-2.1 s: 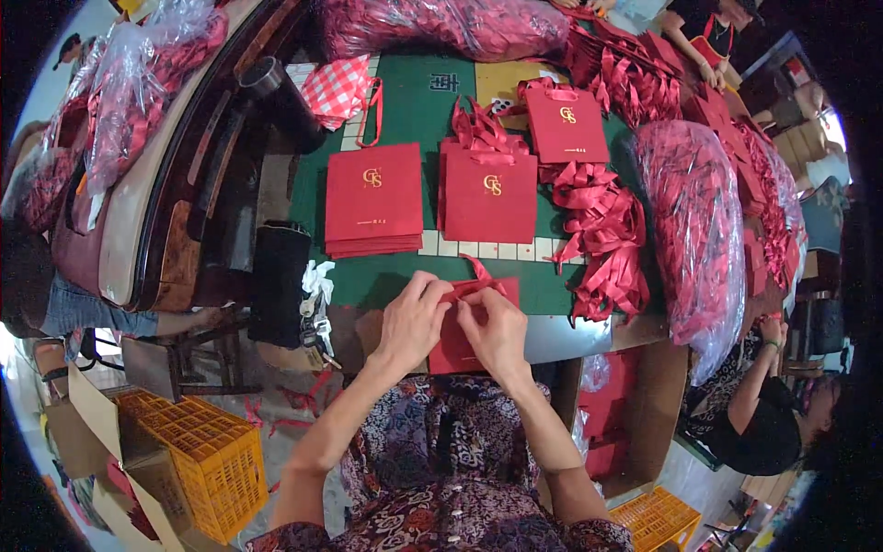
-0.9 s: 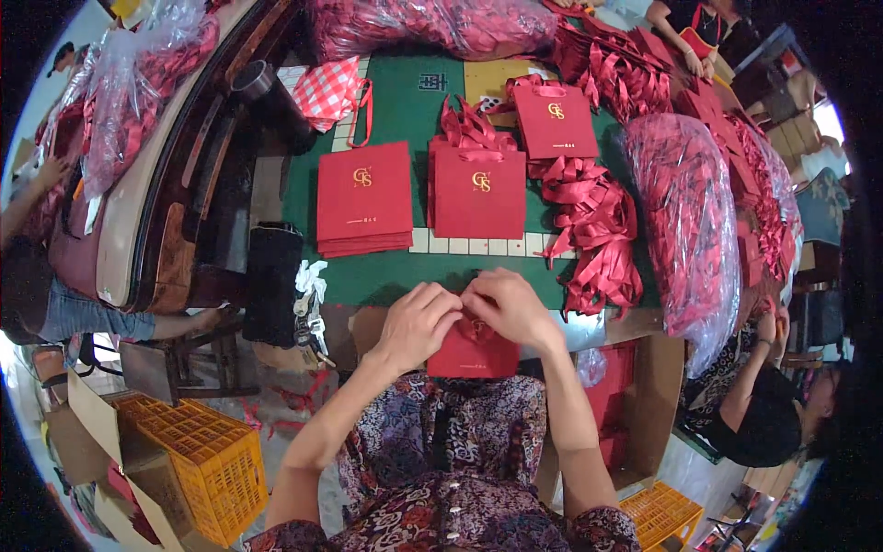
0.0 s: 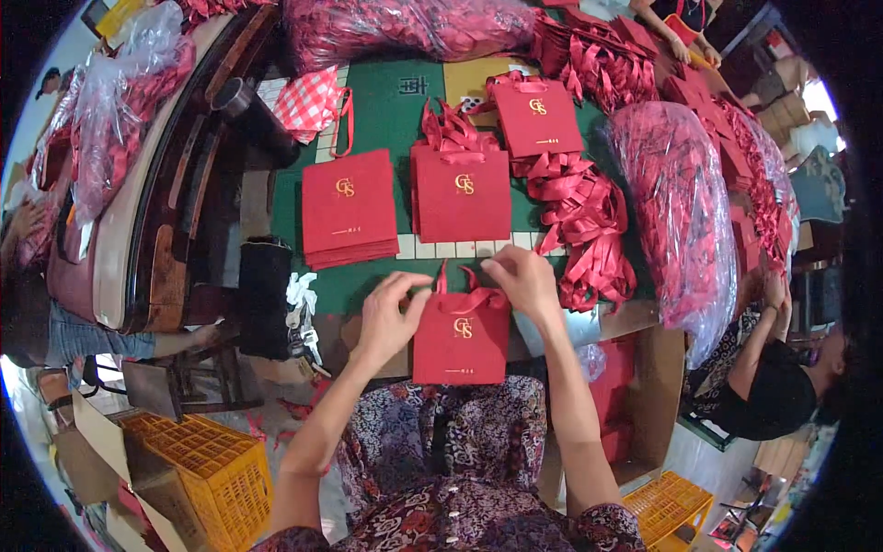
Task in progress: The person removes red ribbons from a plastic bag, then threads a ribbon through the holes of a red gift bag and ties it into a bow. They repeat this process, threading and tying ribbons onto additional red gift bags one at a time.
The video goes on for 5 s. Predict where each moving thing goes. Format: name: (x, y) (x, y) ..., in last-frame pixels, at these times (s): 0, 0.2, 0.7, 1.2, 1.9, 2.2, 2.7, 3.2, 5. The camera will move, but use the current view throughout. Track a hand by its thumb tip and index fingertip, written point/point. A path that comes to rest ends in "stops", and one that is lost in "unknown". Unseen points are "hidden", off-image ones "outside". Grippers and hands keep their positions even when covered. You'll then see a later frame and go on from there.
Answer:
red gift bag with gold logo: (461, 338) (460, 338) (459, 335) (462, 314) (451, 350) (417, 333) (435, 329) (438, 325) (462, 348)
red satin ribbon: (466, 297) (460, 292) (462, 288) (478, 285) (474, 275) (438, 264) (445, 264) (467, 260) (457, 275)
red satin ribbon: hidden hidden hidden hidden hidden hidden hidden (529, 279) (537, 299)
left hand: (431, 295)/(429, 282) (443, 279)/(429, 272) (453, 278)/(447, 277) (454, 298)/(429, 252) (439, 360)/(421, 317) (405, 347)/(393, 307) (469, 358)/(461, 316) (487, 332)/(492, 310) (458, 324)/(463, 311)
right hand: (486, 263)/(495, 263) (469, 273)/(486, 272) (465, 270)/(466, 269) (496, 254)/(492, 261) (488, 238)/(487, 241) (463, 298)/(467, 279) (530, 268)/(542, 261) (506, 328)/(506, 316) (473, 323)/(481, 318)

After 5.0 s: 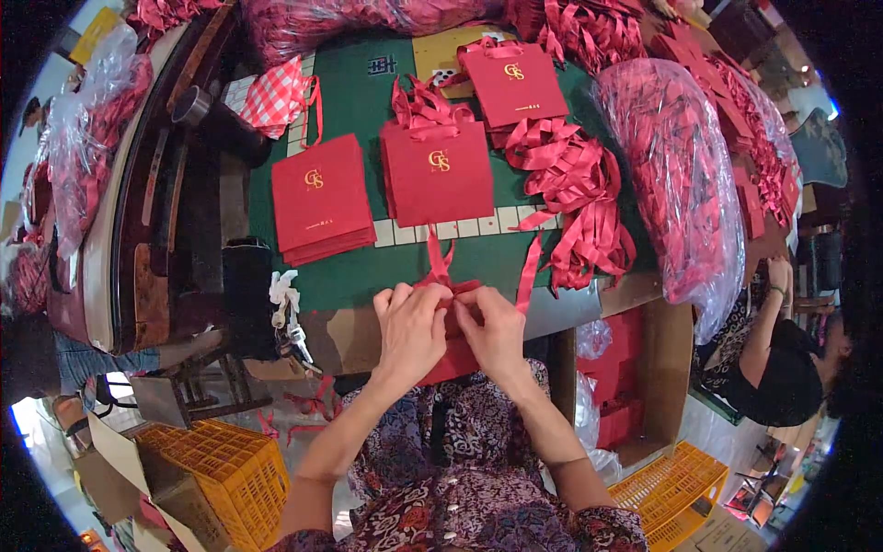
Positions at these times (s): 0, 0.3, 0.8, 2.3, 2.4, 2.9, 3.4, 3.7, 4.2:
red gift bag with gold logo: (447, 337) (436, 344) (418, 339) (429, 319) stops
red satin ribbon: (527, 277) (527, 274) (486, 342) (459, 308) (456, 315) (463, 307) (428, 307) (432, 298) (423, 303)
left hand: (444, 310)/(448, 296) (449, 310)/(436, 297) (447, 325)/(449, 321) (447, 322)/(445, 302) (441, 330)/(443, 318) (418, 323)/(415, 304) (418, 309)/(420, 296) (401, 303)/(398, 278) (401, 299)/(404, 290)
right hand: (460, 308)/(469, 301) (462, 309)/(460, 297) (459, 309)/(456, 310) (465, 338)/(466, 327) (461, 349)/(462, 338) (450, 330)/(455, 323) (435, 312)/(439, 303) (429, 306)/(433, 299) (419, 302)/(426, 299)

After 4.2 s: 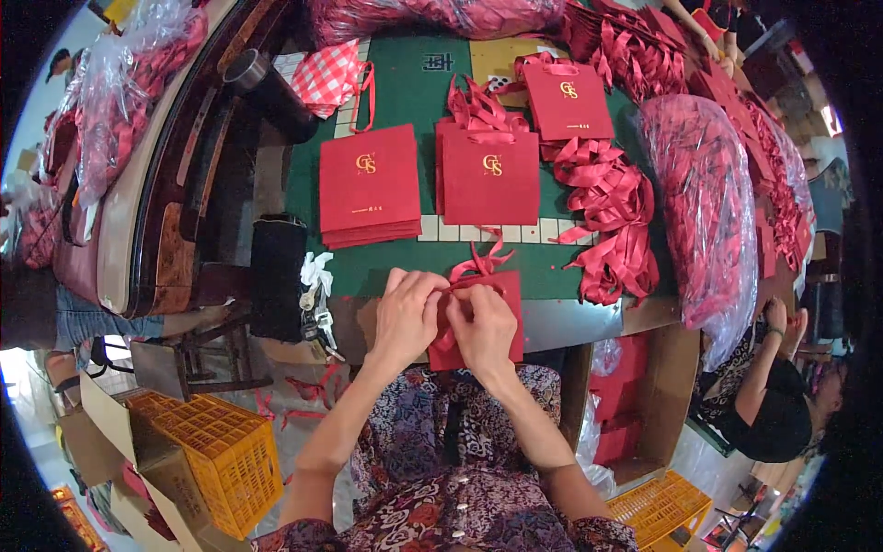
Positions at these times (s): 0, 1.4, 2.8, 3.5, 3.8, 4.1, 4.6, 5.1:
red gift bag with gold logo: (469, 323) (475, 339) (480, 341) (477, 319) (474, 342) (464, 337) (479, 164) (489, 185)
red satin ribbon: (483, 259) (499, 253) (491, 253) (500, 253) (500, 262) (491, 260) (475, 100) hidden
red satin ribbon: (458, 301) (476, 321) (480, 293) (486, 295) (493, 272) (480, 270) (480, 108) (486, 122)
left hand: (438, 294)/(442, 286) (463, 305)/(460, 304) (476, 283)/(467, 271) (468, 334)/(438, 271) (464, 357)/(440, 297) (449, 347)/(421, 290) (463, 169)/(421, 121) (394, 156)/(377, 116)
right hand: (453, 300)/(461, 298) (464, 281)/(465, 286) (489, 280)/(488, 271) (513, 252)/(510, 256) (516, 219)/(515, 222) (533, 234)/(534, 221) (517, 289)/(519, 278) (559, 250)/(561, 239)

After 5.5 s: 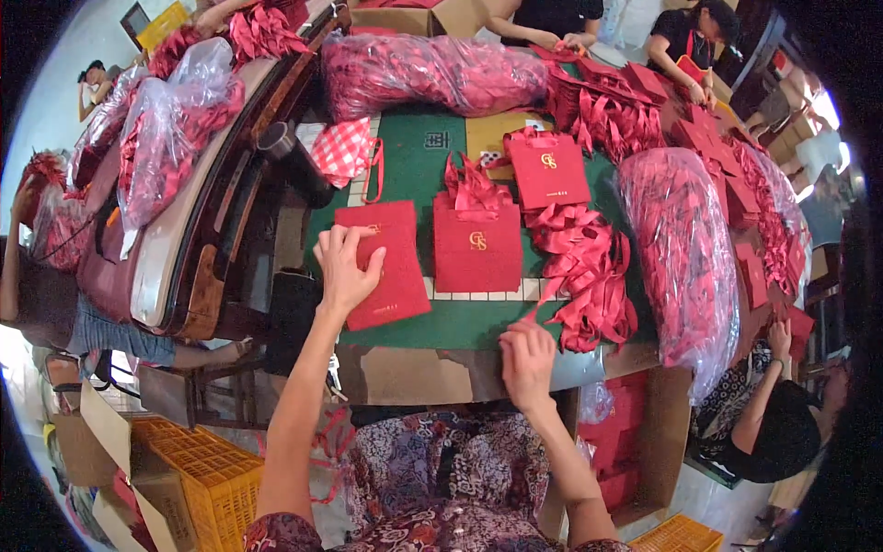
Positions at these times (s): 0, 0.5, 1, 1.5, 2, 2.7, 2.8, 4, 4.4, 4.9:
red gift bag with gold logo: (382, 265) (451, 379) (466, 388) (470, 387) (467, 390) (459, 380) (453, 379) (430, 392) (456, 378) (456, 378)
red satin ribbon: (544, 298) (517, 326) (519, 321) (520, 319) (514, 335) (499, 353) (496, 351) (502, 349) (488, 349) (483, 343)
left hand: (380, 252)/(370, 237) (453, 344)/(450, 338) (463, 357)/(471, 347) (473, 358)/(476, 347) (489, 376)/(484, 365) (478, 364)/(470, 355) (471, 361)/(462, 351) (453, 360)/(444, 350) (468, 342)/(466, 327) (439, 354)/(439, 342)
right hand: (504, 343)/(508, 336) (472, 371)/(476, 363) (488, 358)/(494, 358) (487, 359)/(490, 351) (502, 354)/(500, 350) (515, 318)/(514, 320) (520, 316)/(521, 318) (602, 320)/(590, 325) (489, 369)/(494, 370) (461, 365)/(468, 362)

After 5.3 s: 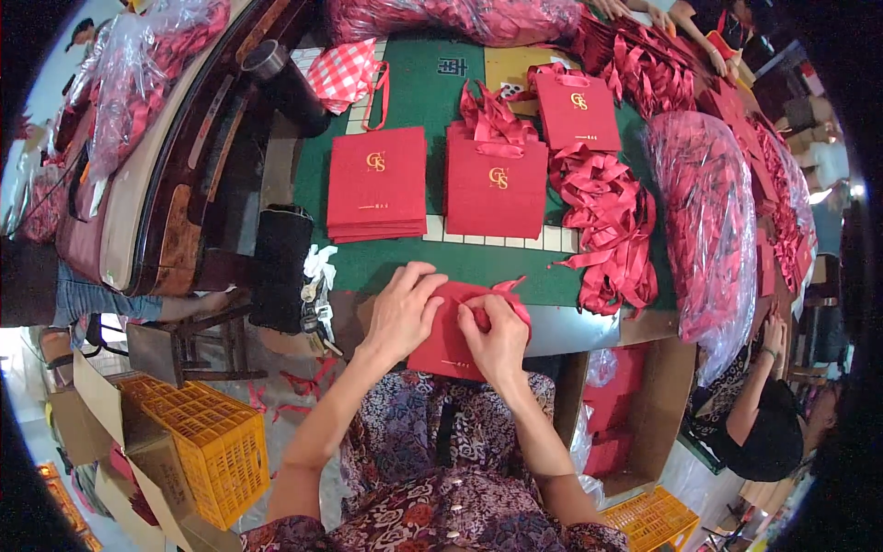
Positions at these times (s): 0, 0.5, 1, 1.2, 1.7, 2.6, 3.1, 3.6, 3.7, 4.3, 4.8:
red gift bag with gold logo: (457, 331) (458, 336) (463, 343) (472, 348) (473, 342) (477, 342) (491, 320) (470, 342) (455, 333) (456, 322) (474, 323)
red satin ribbon: (508, 299) (512, 308) (463, 306) (482, 340) (470, 315) (484, 315) (506, 324) (519, 277) (511, 280) (470, 250) (475, 248)
red satin ribbon: hidden hidden hidden hidden hidden hidden hidden hidden hidden (586, 269) (568, 296)
left hand: (440, 301)/(443, 280) (441, 303)/(446, 293) (450, 311)/(445, 296) (460, 318)/(459, 309) (457, 302)/(458, 293) (486, 286)/(479, 282) (477, 290)/(467, 257) (446, 361)/(439, 307) (423, 352)/(406, 296) (480, 381)/(490, 342) (477, 309)/(481, 269)
right hand: (465, 309)/(473, 308) (454, 305)/(464, 307) (473, 302)/(475, 295) (477, 298)/(477, 296) (490, 266)/(492, 266) (502, 282)/(500, 272) (532, 274)/(526, 272) (556, 246)/(552, 243) (565, 251)/(565, 242) (537, 294)/(544, 290) (503, 302)/(508, 300)

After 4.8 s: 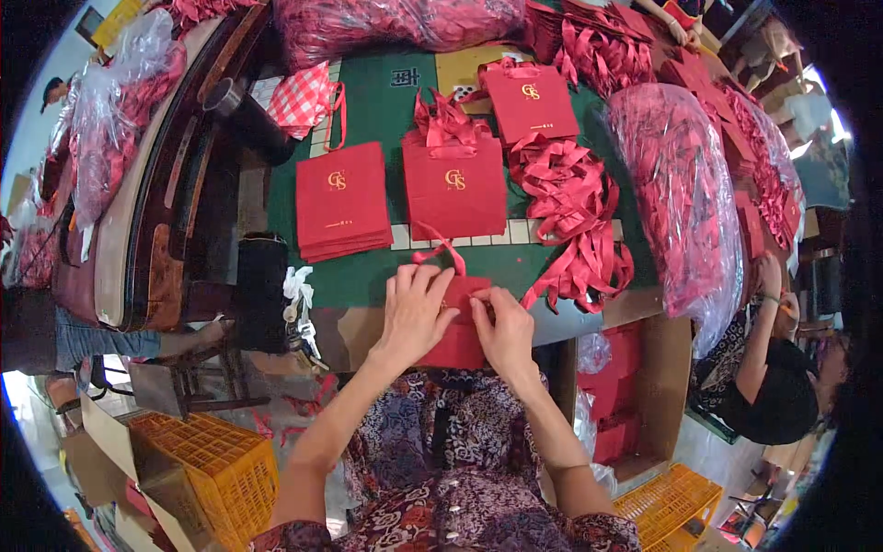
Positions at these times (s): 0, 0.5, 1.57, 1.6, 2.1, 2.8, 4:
red gift bag with gold logo: (450, 324) (451, 337) (451, 344) (451, 344) (438, 340) (425, 336) (451, 318)
red satin ribbon: (441, 251) (438, 264) (437, 272) (437, 272) (446, 278) (444, 264) (455, 256)
red satin ribbon: (541, 286) (535, 289) (534, 288) (534, 288) (475, 325) (467, 304) (482, 298)
left hand: (452, 310)/(450, 271) (454, 310)/(455, 293) (453, 314)/(450, 304) (454, 314)/(450, 304) (465, 326)/(462, 321) (435, 305)/(428, 294) (460, 330)/(475, 332)
right hand: (476, 301)/(482, 298) (469, 304)/(477, 302) (468, 310)/(470, 302) (468, 309)/(470, 301) (473, 313)/(472, 313) (498, 305)/(507, 291) (504, 310)/(520, 294)

